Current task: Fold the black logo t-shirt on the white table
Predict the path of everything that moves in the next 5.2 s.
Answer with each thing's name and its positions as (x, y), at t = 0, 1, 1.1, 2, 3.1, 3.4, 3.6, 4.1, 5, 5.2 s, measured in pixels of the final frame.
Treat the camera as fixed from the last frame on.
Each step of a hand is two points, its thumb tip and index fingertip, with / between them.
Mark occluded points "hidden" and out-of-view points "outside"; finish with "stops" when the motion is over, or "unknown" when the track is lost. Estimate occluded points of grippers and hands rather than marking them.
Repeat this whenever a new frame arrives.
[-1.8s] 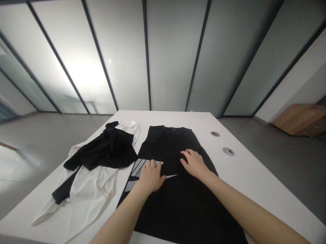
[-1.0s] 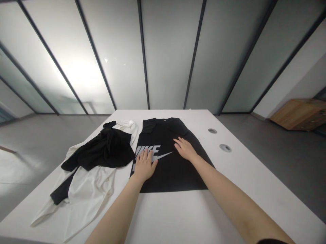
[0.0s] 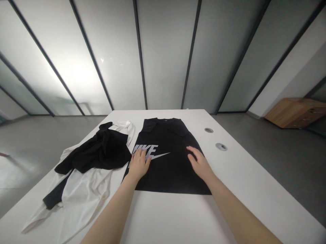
black Nike logo t-shirt: (167, 155) (169, 149) (169, 149) (171, 151) (175, 172) (176, 173) (177, 180) stops
left hand: (149, 157)/(146, 151) (155, 165)/(149, 153) (159, 171)/(153, 154) (152, 160)/(150, 159) (153, 161)/(153, 160) (153, 163)/(152, 159) (152, 161)/(152, 162) (156, 164)/(157, 165) (161, 161)/(163, 162) (165, 161)/(167, 160)
right hand: (188, 155)/(185, 148) (184, 160)/(183, 152) (180, 165)/(178, 155) (179, 168)/(176, 160) (183, 165)/(181, 161) (183, 169)/(180, 164) (185, 169)/(182, 165) (207, 156)/(209, 152) (202, 156)/(199, 156) (194, 161)/(190, 154)

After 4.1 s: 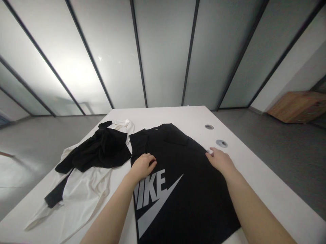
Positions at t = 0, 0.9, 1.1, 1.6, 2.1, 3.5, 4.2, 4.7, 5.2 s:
black Nike logo t-shirt: (177, 179) (177, 179) (176, 179) (172, 179) (171, 176) (163, 164) (165, 168) (165, 174) (162, 174)
left hand: (155, 162)/(156, 163) (160, 159)/(162, 160) (164, 159)/(166, 158) (175, 133)/(174, 132) (168, 135)/(166, 130) unknown
right hand: (207, 153)/(209, 149) (201, 154)/(199, 153) (193, 158)/(189, 152) (189, 164)/(183, 157) (196, 180)/(183, 166) (198, 178)/(188, 165) (187, 181)/(180, 175) (189, 158)/(183, 152) (187, 143)/(178, 138)

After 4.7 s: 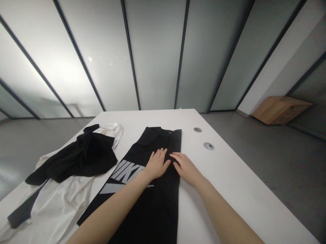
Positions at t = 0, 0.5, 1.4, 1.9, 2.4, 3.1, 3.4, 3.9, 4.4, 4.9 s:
black Nike logo t-shirt: (150, 180) (147, 181) (149, 179) (148, 179) (148, 179) (145, 178) (145, 177) (148, 172) (147, 165) (147, 161)
left hand: (169, 162)/(166, 150) (167, 168)/(166, 157) (168, 175)/(172, 167) (161, 170)/(166, 168) (163, 170)/(166, 167) (157, 175)/(160, 166) (155, 175)/(157, 166) (157, 183)/(160, 173) (157, 199)/(160, 186) (155, 188)/(158, 180)
right hand: (175, 163)/(169, 156) (174, 148)/(165, 142) (179, 141)/(175, 144) (168, 140)/(167, 135) (170, 139)/(167, 138) (165, 138)/(166, 133) (165, 138)/(164, 135) (161, 141)/(165, 134) (161, 135)/(163, 130) (154, 142)/(157, 136)

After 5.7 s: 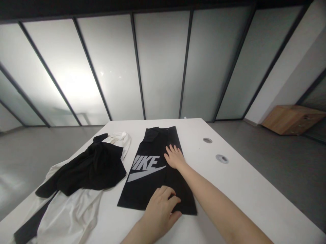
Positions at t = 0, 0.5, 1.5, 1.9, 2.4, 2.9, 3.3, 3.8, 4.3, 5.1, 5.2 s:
black Nike logo t-shirt: (158, 167) (160, 164) (158, 173) (155, 186) (158, 184) (159, 184) (157, 183) (159, 172) (160, 165) (161, 158) (163, 153)
left hand: (181, 213)/(181, 204) (172, 197)/(165, 206) (186, 222)/(177, 189) (174, 203)/(173, 199) (178, 214)/(176, 190) (182, 218)/(177, 192) (183, 224)/(176, 192) (181, 219)/(174, 190) (178, 214)/(173, 188) (172, 211)/(170, 201) (166, 199)/(166, 189)
right hand: (165, 154)/(167, 147) (170, 151)/(175, 146) (170, 160)/(175, 151) (170, 174)/(172, 164) (180, 152)/(185, 146) (184, 145)/(189, 141) (177, 154)/(180, 148) (170, 160)/(174, 152) (168, 155)/(166, 147) (169, 169)/(171, 159) (170, 161)/(171, 152)

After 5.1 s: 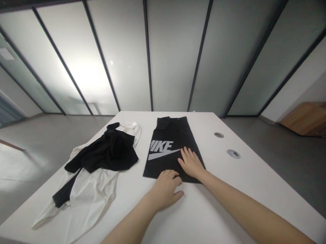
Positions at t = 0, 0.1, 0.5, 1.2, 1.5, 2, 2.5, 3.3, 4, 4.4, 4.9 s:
black Nike logo t-shirt: (172, 148) (174, 143) (176, 141) (186, 158) (189, 164) (191, 168) (192, 174) (194, 178) (192, 181) stops
left hand: (183, 194)/(181, 186) (177, 183)/(177, 175) (166, 173)/(167, 166) (169, 171)/(173, 169) (167, 168)/(168, 164) (163, 167)/(160, 160) (155, 160)/(153, 155) (146, 148)/(149, 147) unknown
right hand: (179, 159)/(181, 149) (180, 152)/(181, 143) (184, 150)/(181, 141) (182, 184)/(177, 181) (182, 201)/(189, 208) (181, 210)/(178, 211) (182, 216)/(175, 209) (195, 226)/(186, 231) outside outside/(201, 242) (216, 208)/(217, 201)

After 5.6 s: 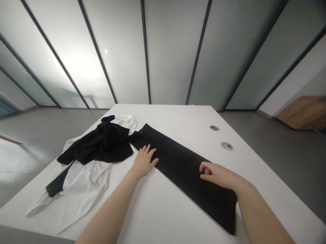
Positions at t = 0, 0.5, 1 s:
right hand: (202, 177)/(201, 174) (201, 174)/(205, 178) (206, 183)/(205, 179)

